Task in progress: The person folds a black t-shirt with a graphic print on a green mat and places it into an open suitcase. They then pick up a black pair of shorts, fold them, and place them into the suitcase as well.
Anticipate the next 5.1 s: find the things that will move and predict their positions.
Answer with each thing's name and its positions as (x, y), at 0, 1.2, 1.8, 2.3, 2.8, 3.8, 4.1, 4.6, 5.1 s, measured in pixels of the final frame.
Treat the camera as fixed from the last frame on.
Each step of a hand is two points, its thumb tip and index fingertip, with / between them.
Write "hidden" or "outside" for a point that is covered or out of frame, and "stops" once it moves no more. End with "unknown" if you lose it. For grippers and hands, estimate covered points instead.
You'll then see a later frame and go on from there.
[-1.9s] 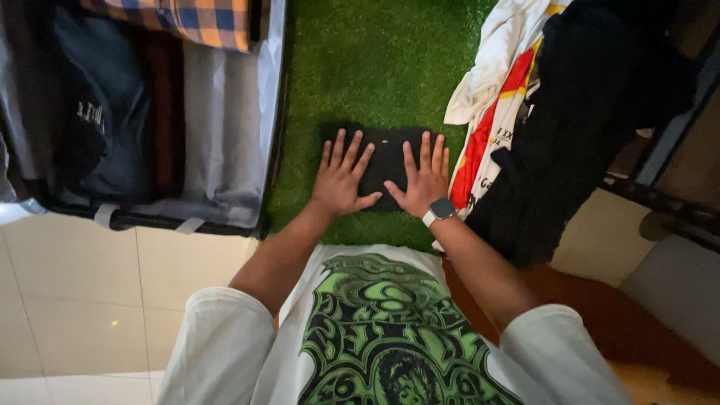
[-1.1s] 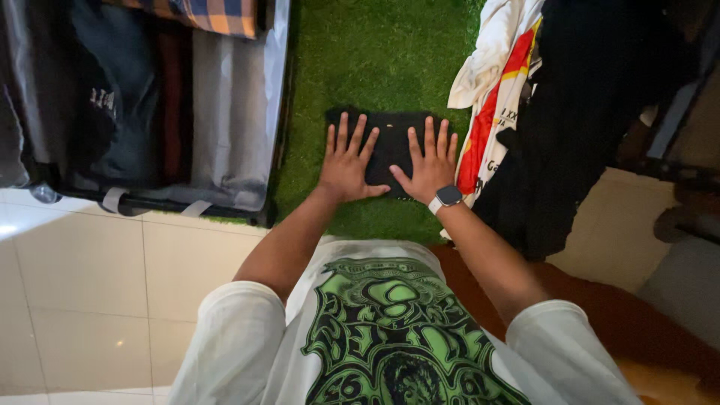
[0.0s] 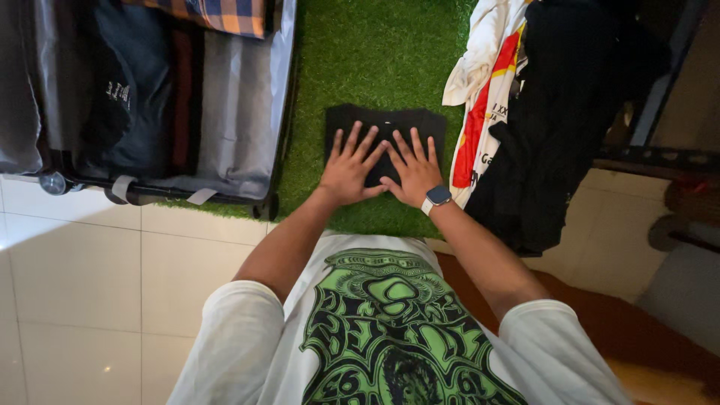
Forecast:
folded black t-shirt with white lettering: (385, 150) (382, 142) (364, 104) (375, 138) (364, 150) (135, 55) (137, 58) (117, 59) (127, 59)
left hand: (384, 187)/(382, 140) (341, 116)/(334, 100) (311, 166)/(316, 156) (334, 185)/(338, 181) (305, 199)/(294, 191) (81, 128)/(93, 137) (79, 130)/(71, 139) (105, 92)/(45, 80) (155, 94)/(74, 75)
right hand: (383, 181)/(387, 142) (431, 118)/(433, 105) (443, 134)/(427, 122) (438, 163)/(430, 156) (416, 103)/(409, 94) outside outside (43, 23)/outside (68, 47)/(26, 3)

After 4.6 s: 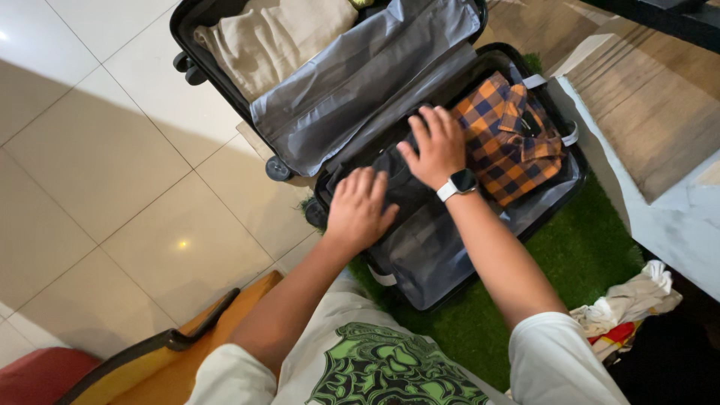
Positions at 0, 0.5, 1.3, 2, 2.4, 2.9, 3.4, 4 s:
folded black t-shirt with white lettering: (396, 172) (392, 167) (404, 170) (430, 152) stops
left hand: (393, 210)/(376, 173) (397, 217)/(378, 167) (409, 235)/(392, 186) outside/(493, 382) (433, 389)/(475, 374) (429, 398)/(477, 377) outside/(470, 390) outside
right hand: (401, 143)/(412, 118) (389, 151)/(401, 121) (426, 196)/(437, 165) outside outside outside outside outside

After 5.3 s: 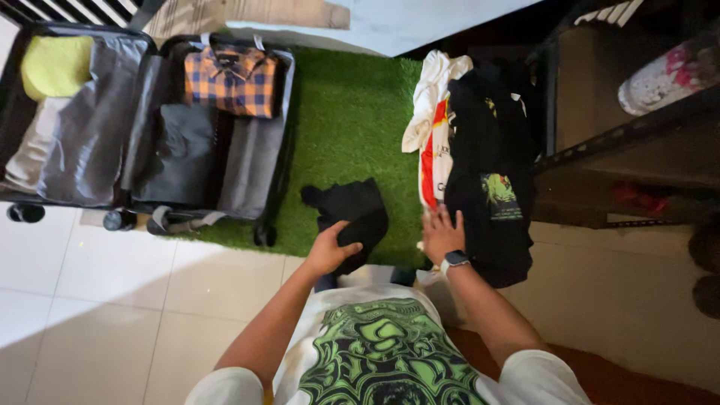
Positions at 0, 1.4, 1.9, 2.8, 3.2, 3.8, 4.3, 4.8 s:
plain black garment: (352, 216) (351, 230) (355, 237) (353, 228) (354, 234) (351, 243) (346, 256) (333, 241)
left hand: (359, 247)/(348, 223) (307, 229)/(297, 219) (312, 221)/(307, 194) (280, 206)/(272, 187) (340, 243)/(325, 211) (306, 216)/(306, 216) (291, 252)/(284, 241) (248, 232)/(242, 231)
right hand: (423, 230)/(423, 209) (357, 226)/(365, 194) (372, 242)/(358, 225) (386, 221)/(392, 211) (369, 229)/(373, 216) (376, 234)/(380, 220) (389, 243)/(386, 234) (381, 237)/(385, 234)

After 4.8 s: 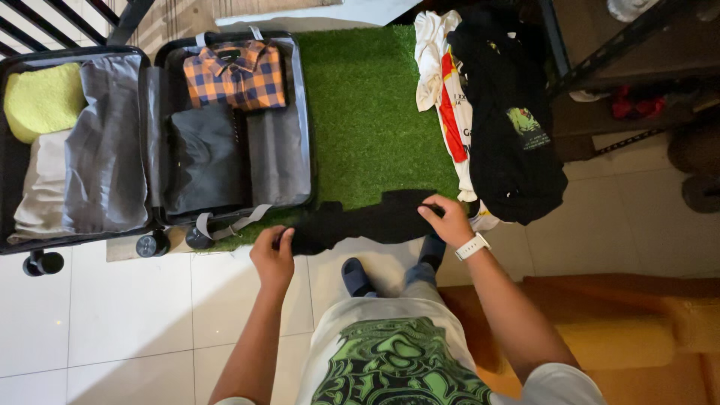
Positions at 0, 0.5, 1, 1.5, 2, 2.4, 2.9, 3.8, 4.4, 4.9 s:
plain black garment: (366, 223) (381, 216) (414, 197) (423, 176) (417, 227) (429, 221) (446, 212) (424, 220) (445, 216) (516, 182)
left hand: (290, 229)/(284, 229) (313, 224)/(306, 221) (330, 186)/(326, 186) (334, 132)/(326, 129) (351, 229)/(339, 225) (349, 202)/(344, 203) (363, 238)/(343, 249) (343, 225)/(335, 230) (358, 238)/(354, 231) (363, 259)/(362, 260)
right hand: (422, 210)/(424, 206) (463, 193)/(463, 187) (515, 174)/(509, 170) (546, 147)/(542, 144) (497, 208)/(500, 208) (521, 201)/(518, 196) (533, 177)/(526, 169) (519, 203)/(515, 196) (536, 200)/(532, 194) unknown

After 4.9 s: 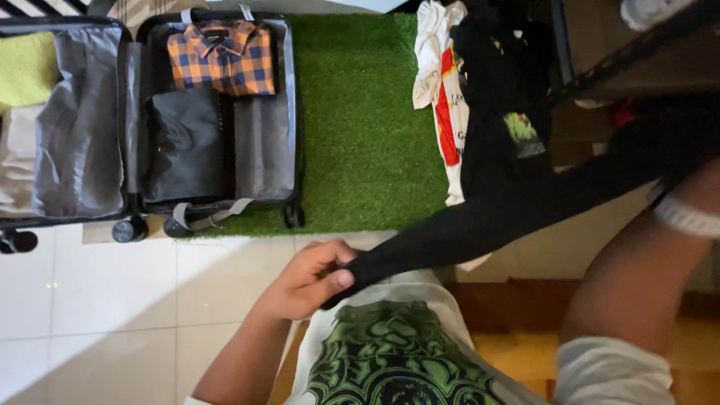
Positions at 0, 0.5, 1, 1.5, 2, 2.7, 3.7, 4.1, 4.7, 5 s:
plain black garment: (506, 214) (482, 104) (449, 118) (410, 110) (408, 104) (415, 98) (413, 112) (410, 113) (403, 110) (413, 119)
left hand: (353, 283)/(351, 283) (393, 178)/(395, 184) (369, 172)/(371, 175) (333, 168)/(333, 172) (344, 155)/(330, 157) (380, 130)/(350, 122) (383, 137)/(352, 137) (383, 132)/(352, 131) (384, 200)/(377, 176) (387, 200)/(378, 175)

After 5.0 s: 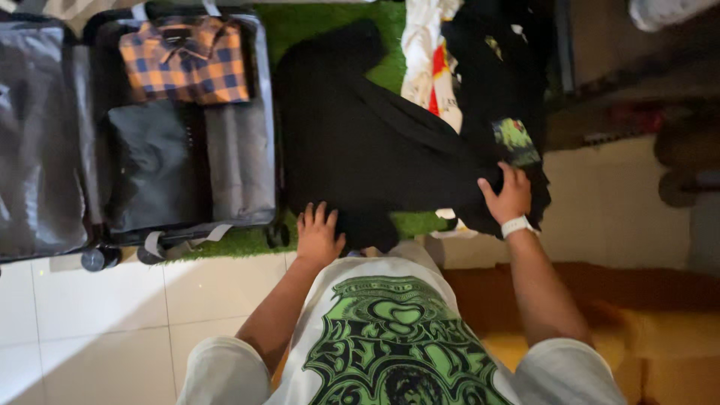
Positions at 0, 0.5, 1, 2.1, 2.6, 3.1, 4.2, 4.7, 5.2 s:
plain black garment: (371, 152) (374, 147) (411, 150) (450, 140) (425, 141) (404, 140) (381, 116) (405, 107) (425, 125)
left hand: (343, 237)/(335, 210) (365, 249)/(366, 229) (415, 231)/(411, 222) (535, 259)/(538, 246) (520, 228)/(518, 216) (396, 187)/(384, 174) (353, 190)/(339, 175) (357, 186)/(342, 171) (364, 196)/(348, 180)
right hand: (480, 180)/(500, 162) (490, 149)/(496, 137) (535, 99)/(540, 99) (603, 20)/(605, 10) (526, 34)/(528, 25) (418, 47)/(418, 38) outside (364, 113)/(357, 91) (424, 210)/(417, 185)

